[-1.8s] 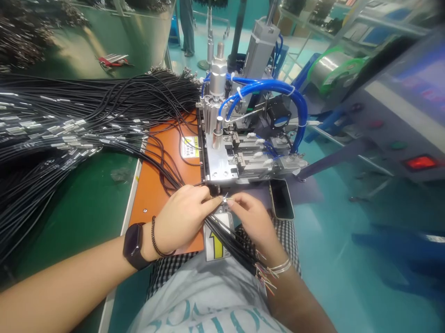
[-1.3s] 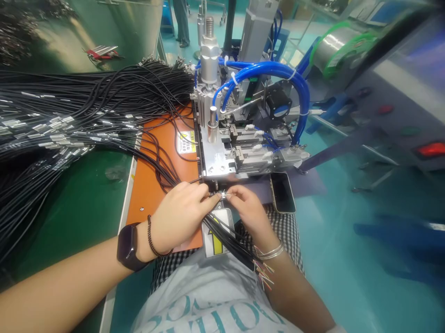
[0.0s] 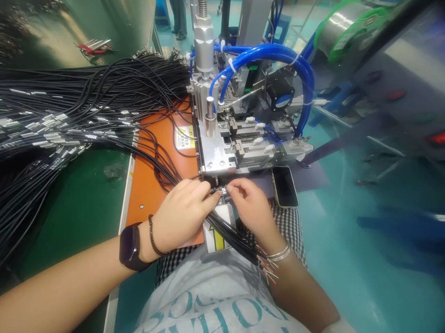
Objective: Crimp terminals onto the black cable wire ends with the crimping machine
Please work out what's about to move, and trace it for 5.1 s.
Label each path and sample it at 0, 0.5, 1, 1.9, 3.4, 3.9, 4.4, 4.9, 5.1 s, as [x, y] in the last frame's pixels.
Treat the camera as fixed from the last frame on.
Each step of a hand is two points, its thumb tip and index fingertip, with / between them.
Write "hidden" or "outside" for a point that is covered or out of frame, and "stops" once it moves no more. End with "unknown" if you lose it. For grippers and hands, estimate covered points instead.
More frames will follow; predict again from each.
bunch of black cables with stripped ends: [221, 226] [220, 226] [221, 226] [221, 226] [213, 238] [214, 232] [212, 233] [210, 228] [204, 227]
left hand: [209, 202]/[220, 194] [209, 202]/[220, 194] [206, 203]/[222, 191] [206, 203]/[222, 191] [195, 212]/[204, 199] [195, 216]/[202, 207] [195, 214]/[200, 209] [194, 203]/[200, 203] [188, 202]/[198, 195]
right hand: [230, 187]/[228, 191] [229, 187]/[224, 187] [229, 186]/[232, 194] [229, 187]/[228, 189] [231, 192]/[228, 188] [232, 207]/[227, 197] [227, 238]/[212, 241] [223, 218]/[209, 213] [226, 214]/[215, 210]

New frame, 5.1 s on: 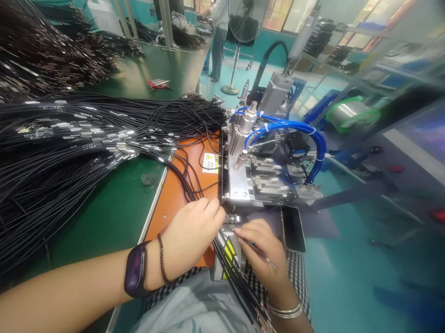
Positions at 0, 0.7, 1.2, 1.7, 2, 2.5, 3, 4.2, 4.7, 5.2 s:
bunch of black cables with stripped ends: [221, 248] [230, 270] [238, 273] [231, 242] [229, 244] [229, 242] [229, 251] [232, 249] [234, 247] [224, 245]
left hand: [211, 220]/[219, 216] [222, 247]/[227, 246] [235, 249]/[239, 247] [229, 219]/[226, 220] [226, 219]/[226, 219] [225, 218]/[226, 218] [223, 223]/[236, 213] [227, 224]/[238, 219] [225, 225]/[243, 218] [216, 219]/[222, 218]
right hand: [242, 240]/[235, 233] [262, 280]/[255, 259] [251, 246]/[249, 256] [247, 217]/[245, 213] [246, 220]/[243, 217] [245, 219]/[240, 222] [241, 218]/[239, 222] [245, 215]/[243, 218] stops

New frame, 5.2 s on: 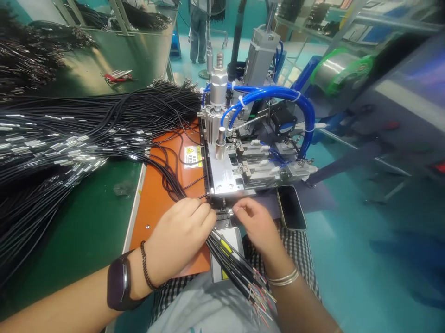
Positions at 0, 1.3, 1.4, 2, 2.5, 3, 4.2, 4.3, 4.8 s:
bunch of black cables with stripped ends: [217, 246] [208, 244] [207, 239] [214, 243] [216, 236] [218, 237] [221, 238] [222, 239] [222, 243]
left hand: [204, 220]/[211, 217] [195, 223]/[207, 216] [194, 220]/[208, 211] [209, 227]/[224, 220] [215, 215]/[218, 223] [208, 217]/[212, 229] [209, 220]/[229, 216] [212, 218]/[228, 216] [216, 222]/[227, 215]
right hand: [234, 206]/[234, 212] [237, 270]/[221, 262] [232, 255]/[216, 246] [233, 221]/[229, 220] [238, 218]/[232, 213] [233, 217]/[226, 217] [234, 211]/[235, 220] [236, 211]/[236, 219] [236, 214]/[232, 206]

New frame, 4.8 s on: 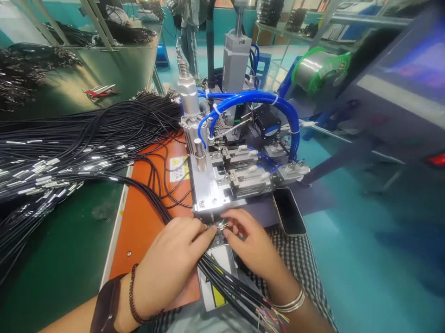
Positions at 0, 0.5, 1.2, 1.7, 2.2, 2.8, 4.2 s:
bunch of black cables with stripped ends: [211, 268] [212, 272] [214, 274] [216, 272] [218, 272] [211, 272] [208, 300]
left hand: [203, 243]/[216, 233] [204, 244]/[217, 231] [204, 245]/[219, 231] [200, 245]/[220, 229] [201, 248]/[220, 232] [198, 244]/[205, 240] [194, 257]/[196, 258]
right hand: [227, 230]/[222, 221] [227, 229]/[227, 231] [226, 223]/[226, 225] [226, 224]/[226, 227] [223, 223]/[224, 225] [225, 222]/[226, 227] [224, 224]/[230, 224]

